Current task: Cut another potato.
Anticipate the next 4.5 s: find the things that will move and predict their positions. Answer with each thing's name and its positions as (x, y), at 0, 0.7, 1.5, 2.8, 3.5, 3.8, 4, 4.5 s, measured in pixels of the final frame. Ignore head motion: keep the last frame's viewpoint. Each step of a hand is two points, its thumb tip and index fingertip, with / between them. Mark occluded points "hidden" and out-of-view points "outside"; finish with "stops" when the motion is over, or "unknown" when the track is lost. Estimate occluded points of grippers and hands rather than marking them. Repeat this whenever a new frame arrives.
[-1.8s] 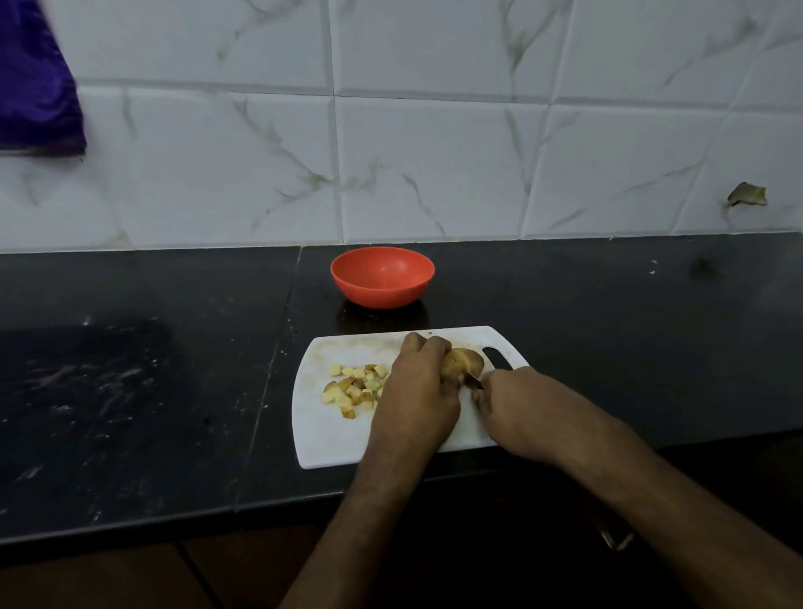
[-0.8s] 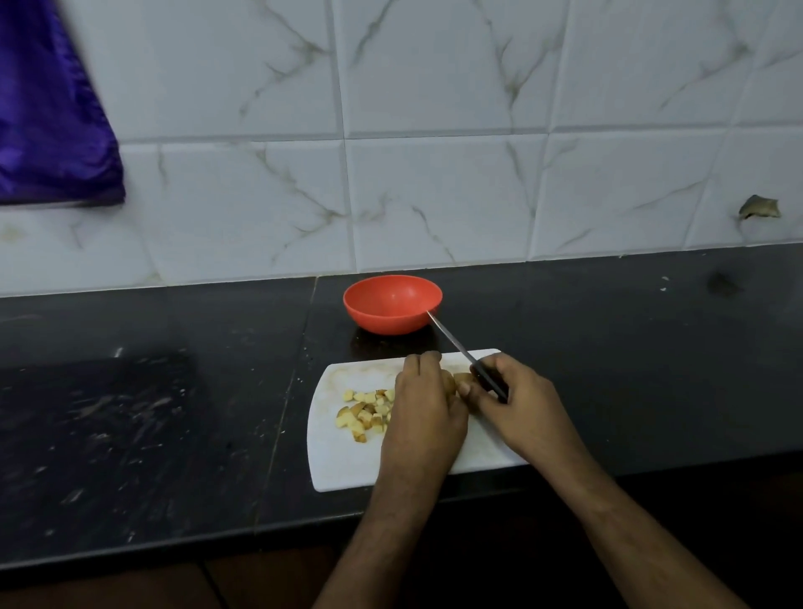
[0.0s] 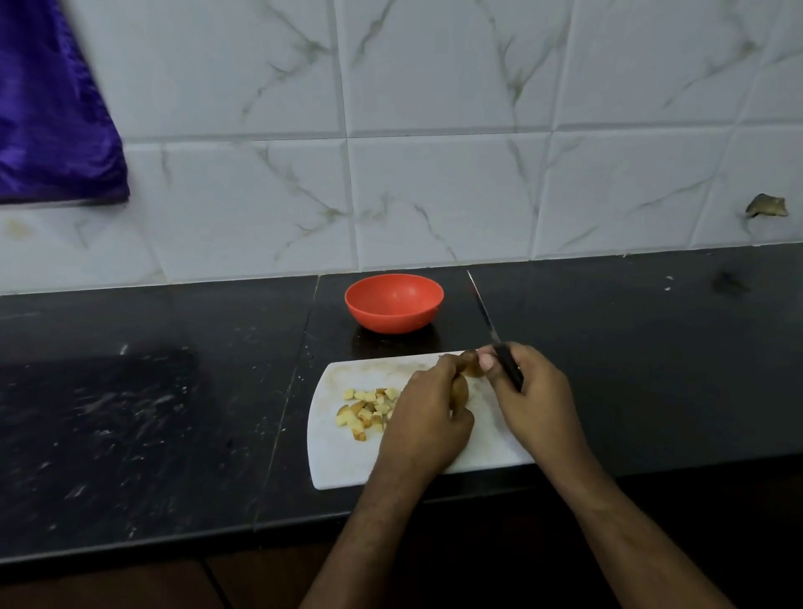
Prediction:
small knife with black handle: (494, 338) (494, 373) (479, 391) (477, 396) (472, 398) (471, 402) (473, 404) (477, 409)
brown potato: (457, 392) (454, 393) (457, 396) (462, 406) (466, 414) stops
left hand: (458, 400)/(473, 363) (468, 396)/(454, 361) (466, 401)/(447, 370) (485, 406)/(460, 386) (470, 408)/(452, 380) (465, 404)/(458, 392) stops
right hand: (485, 359)/(482, 353) (504, 388)/(497, 382) (490, 394)/(497, 417) (489, 406)/(498, 419) (487, 403)/(499, 436) (484, 405)/(499, 435) (484, 408)/(497, 435) (491, 420)/(506, 434)

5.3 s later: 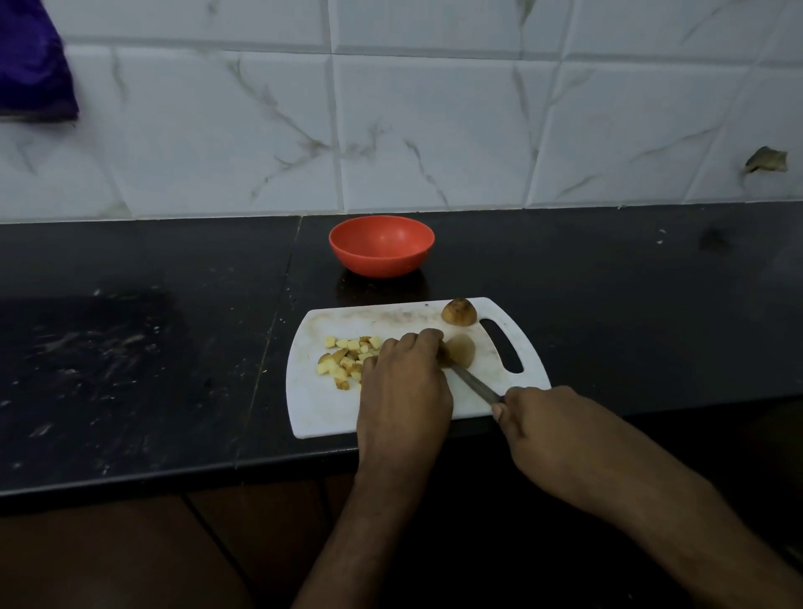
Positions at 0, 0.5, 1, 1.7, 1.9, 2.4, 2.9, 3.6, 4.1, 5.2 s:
small knife with black handle: (479, 387) (493, 347) (485, 357) (482, 352) (478, 349) (477, 377) (507, 374) (494, 357) (485, 350) (512, 352)
left hand: (432, 356)/(440, 326) (470, 354)/(449, 317) (463, 348)/(448, 333) (454, 350)/(455, 336) (451, 353)/(454, 342) (458, 351)/(452, 342) (472, 360)/(451, 326) (470, 348)/(464, 335) (470, 346)/(466, 334) (479, 352)/(469, 327)
right hand: (488, 397)/(511, 433) (500, 355)/(527, 393) (492, 362)/(518, 398) (488, 354)/(509, 387) (484, 353)/(500, 380) (482, 388)/(498, 408) (518, 382)/(553, 424) (502, 365)/(521, 402) (491, 366)/(497, 377) (518, 362)/(539, 399)

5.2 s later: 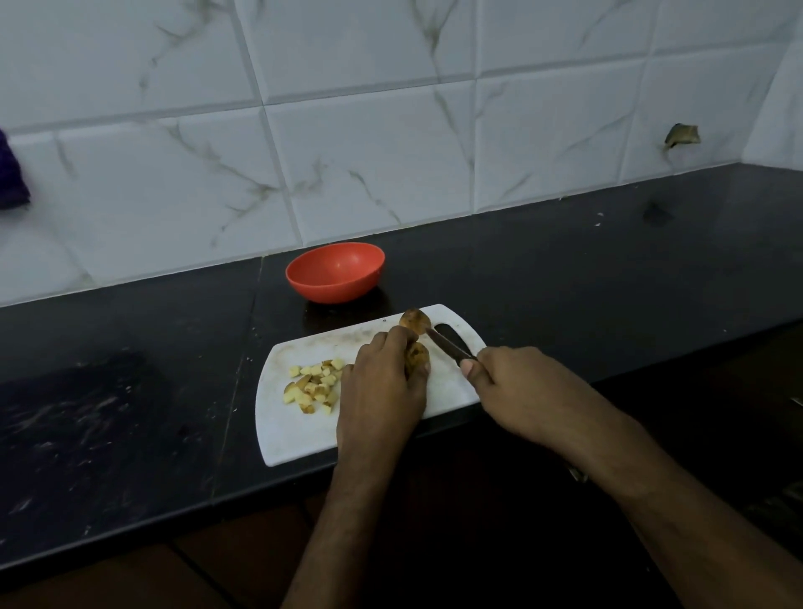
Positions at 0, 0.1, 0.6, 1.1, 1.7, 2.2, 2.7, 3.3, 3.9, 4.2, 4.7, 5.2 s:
small knife with black handle: (453, 350) (443, 355) (443, 354) (437, 366) (431, 324) (418, 316) (411, 310) (424, 307) (419, 309) (416, 347) (428, 387) (420, 386)
brown potato: (417, 358) (415, 357) (415, 358) (415, 358) (416, 356) (411, 357) (406, 340) (402, 341) (396, 341) (403, 342) stops
small potato end piece: hidden hidden hidden hidden hidden hidden (385, 358) (394, 367) (404, 376) stops
left hand: (429, 356)/(417, 334) (427, 355)/(419, 337) (425, 353)/(421, 343) (421, 357)/(417, 345) (423, 355)/(413, 332) (406, 366)/(398, 333) (395, 361)/(382, 327) (418, 366)/(406, 367) (401, 373)/(402, 362) stops
right hand: (460, 358)/(483, 389) (453, 362)/(474, 395) (451, 357)/(478, 389) (440, 365)/(457, 382) (433, 344)/(454, 360) (407, 374)/(427, 355) (399, 351)/(435, 345) (411, 336)/(440, 343) (398, 337)/(423, 329) (427, 362)/(426, 358) (438, 387)/(458, 420) (431, 405)/(446, 407)

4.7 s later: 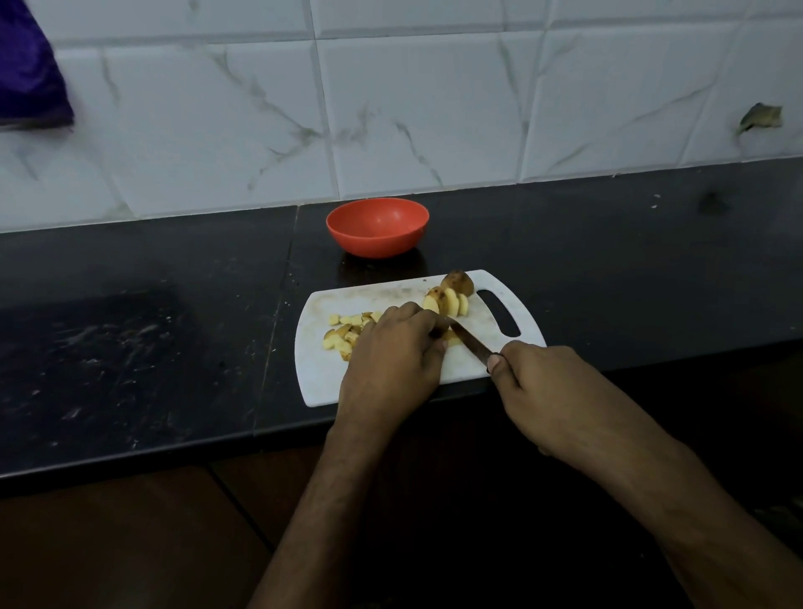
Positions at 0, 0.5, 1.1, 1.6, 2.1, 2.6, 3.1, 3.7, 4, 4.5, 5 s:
small knife with black handle: (478, 348) (467, 347) (461, 347) (462, 350) (469, 347) (469, 353) (492, 345) (469, 349) (458, 349) (456, 333) (456, 346)
small potato end piece: (449, 335) (444, 339) (445, 339) (447, 339) (438, 337) (441, 337) (444, 337) (430, 337) (460, 342) stops
left hand: (446, 336)/(448, 319) (448, 333)/(445, 318) (447, 331)/(445, 319) (446, 332)/(444, 321) (454, 334)/(438, 305) (452, 347)/(467, 327) (457, 336)/(438, 304) (429, 334)/(427, 321) (426, 332)/(428, 327) (407, 327)/(405, 302) (431, 339)/(443, 317)
right hand: (489, 349)/(506, 384) (477, 366)/(491, 370) (469, 376)/(482, 362) (470, 364)/(484, 376) (474, 348)/(491, 372) (470, 355)/(483, 366) (504, 343)/(528, 374) (475, 352)/(496, 373) (461, 354)/(475, 367) (461, 340)/(483, 367) (463, 347)/(486, 372)

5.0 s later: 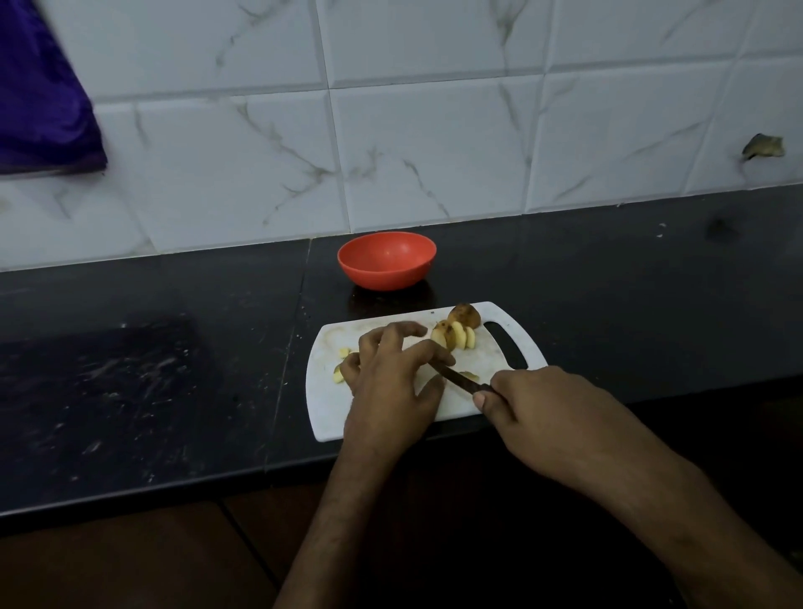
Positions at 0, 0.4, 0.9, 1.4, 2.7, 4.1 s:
small knife with black handle: (463, 382) (472, 362) (475, 365) (490, 360) (473, 392) (468, 323)
small potato end piece: (468, 377) (468, 377) (468, 377) (457, 372) (439, 375) hidden
left hand: (439, 373)/(450, 351) (421, 353)/(418, 340) (441, 365)/(435, 326) (475, 370)/(463, 364) (451, 369)/(450, 360) (408, 353)/(409, 346)
right hand: (469, 383)/(493, 408) (482, 366)/(521, 400) (481, 368)/(515, 401) (496, 365)/(521, 394) (478, 411)/(491, 408) (477, 335)/(493, 352)

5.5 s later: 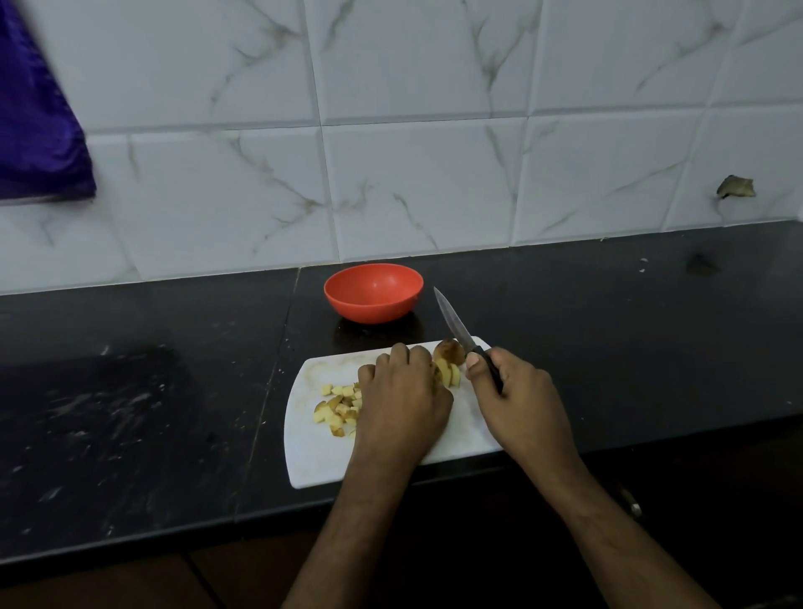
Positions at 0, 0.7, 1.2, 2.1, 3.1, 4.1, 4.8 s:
small knife with black handle: (468, 340) (468, 343) (466, 341) (465, 342) (465, 343) (465, 390) (455, 406)
pale yellow potato slice: hidden (432, 376) (436, 376) (437, 397) (438, 402) stops
left hand: (438, 377)/(430, 362) (414, 363)/(427, 341) (430, 365)/(436, 364) (431, 386)/(439, 359) (448, 396)/(440, 379) (442, 399)/(432, 378) (440, 402)/(431, 382)
right hand: (474, 357)/(489, 391) (471, 357)/(485, 390) (470, 356)/(487, 391) (470, 357)/(487, 391) (470, 357)/(490, 391) (476, 403)/(451, 361) (462, 405)/(445, 390)

